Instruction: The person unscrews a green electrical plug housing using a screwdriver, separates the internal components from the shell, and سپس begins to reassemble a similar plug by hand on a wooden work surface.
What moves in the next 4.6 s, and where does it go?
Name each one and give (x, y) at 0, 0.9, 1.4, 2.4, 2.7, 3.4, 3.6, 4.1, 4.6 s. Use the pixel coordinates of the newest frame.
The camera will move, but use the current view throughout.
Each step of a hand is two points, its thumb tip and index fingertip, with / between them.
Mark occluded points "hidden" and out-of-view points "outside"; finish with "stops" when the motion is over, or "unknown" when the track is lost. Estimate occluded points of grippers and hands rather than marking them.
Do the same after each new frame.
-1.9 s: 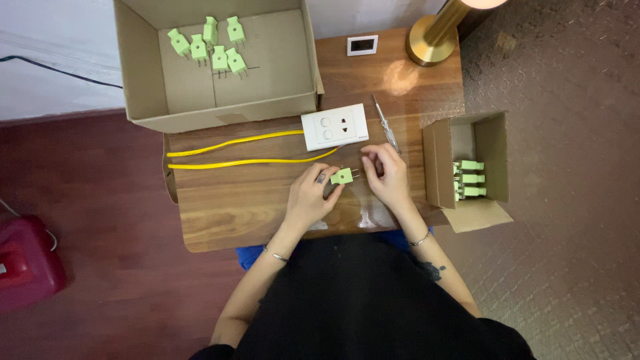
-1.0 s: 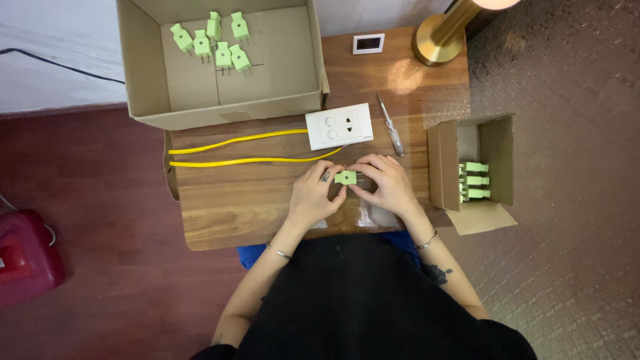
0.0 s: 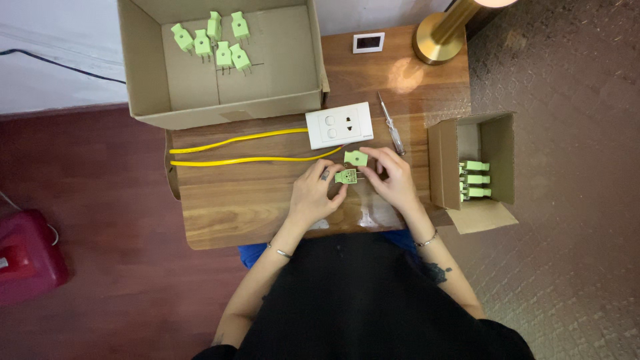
right hand: (361, 167)/(361, 150) (365, 165)/(355, 159) (363, 163)/(355, 159) (362, 172)/(360, 171) (362, 171)/(361, 173) (367, 166)/(365, 165) (367, 165)/(365, 164) (361, 178)/(360, 175) (362, 182)/(362, 178)

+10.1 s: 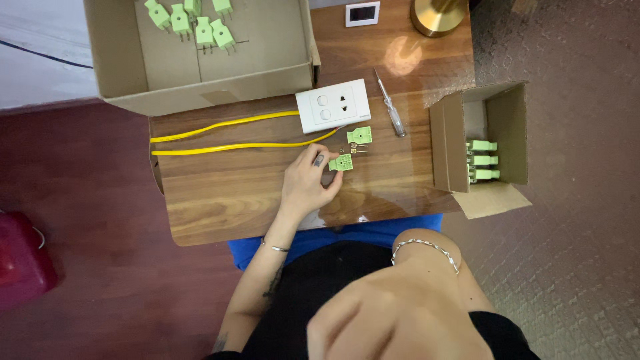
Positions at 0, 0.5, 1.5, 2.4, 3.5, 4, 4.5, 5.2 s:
yellow cable: (241, 146) (241, 146) (241, 146) (238, 155) stops
left hand: (340, 174)/(336, 159) (339, 174)/(336, 159) (338, 171)/(336, 149) (322, 159)/(321, 154) (326, 165)/(328, 162) stops

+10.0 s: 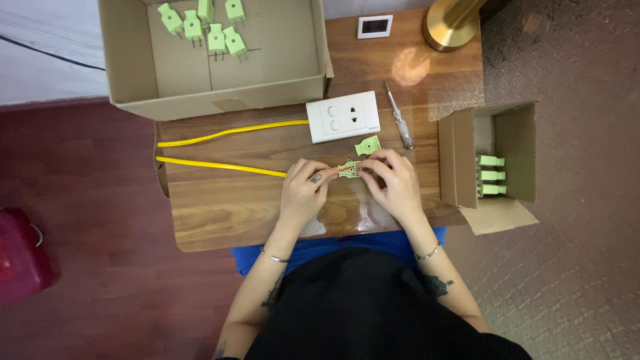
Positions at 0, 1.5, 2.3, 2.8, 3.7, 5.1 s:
green plug cover: (368, 145) (369, 150) (369, 148) (357, 162) (350, 171) (352, 171)
right hand: (360, 171)/(360, 165) (377, 153)/(369, 144) (368, 157)/(377, 138) (359, 171)/(361, 152) (354, 179)/(353, 163) (359, 179)/(361, 178)

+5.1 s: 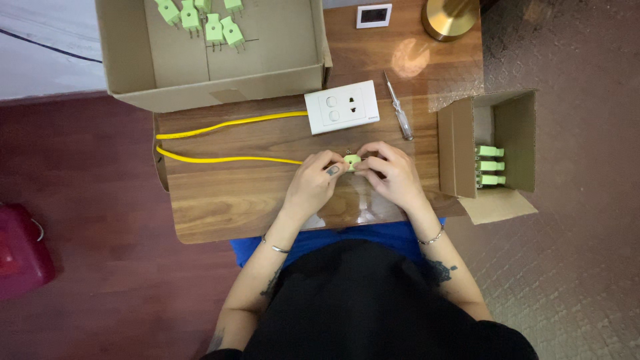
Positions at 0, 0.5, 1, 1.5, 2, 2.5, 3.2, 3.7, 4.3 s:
small screw: (348, 150) (348, 150) (348, 151) (340, 152) (342, 152) (336, 152) (331, 154) (343, 160) (348, 165)
left hand: (342, 169)/(342, 172) (342, 172)/(343, 173) (332, 160)/(344, 155) (325, 165)/(336, 156) (336, 157)/(338, 156) (334, 155)/(329, 154) (328, 156)/(322, 158) (342, 163)/(339, 163) (347, 171)/(345, 170)
right hand: (359, 170)/(360, 169) (353, 171)/(352, 155) stops

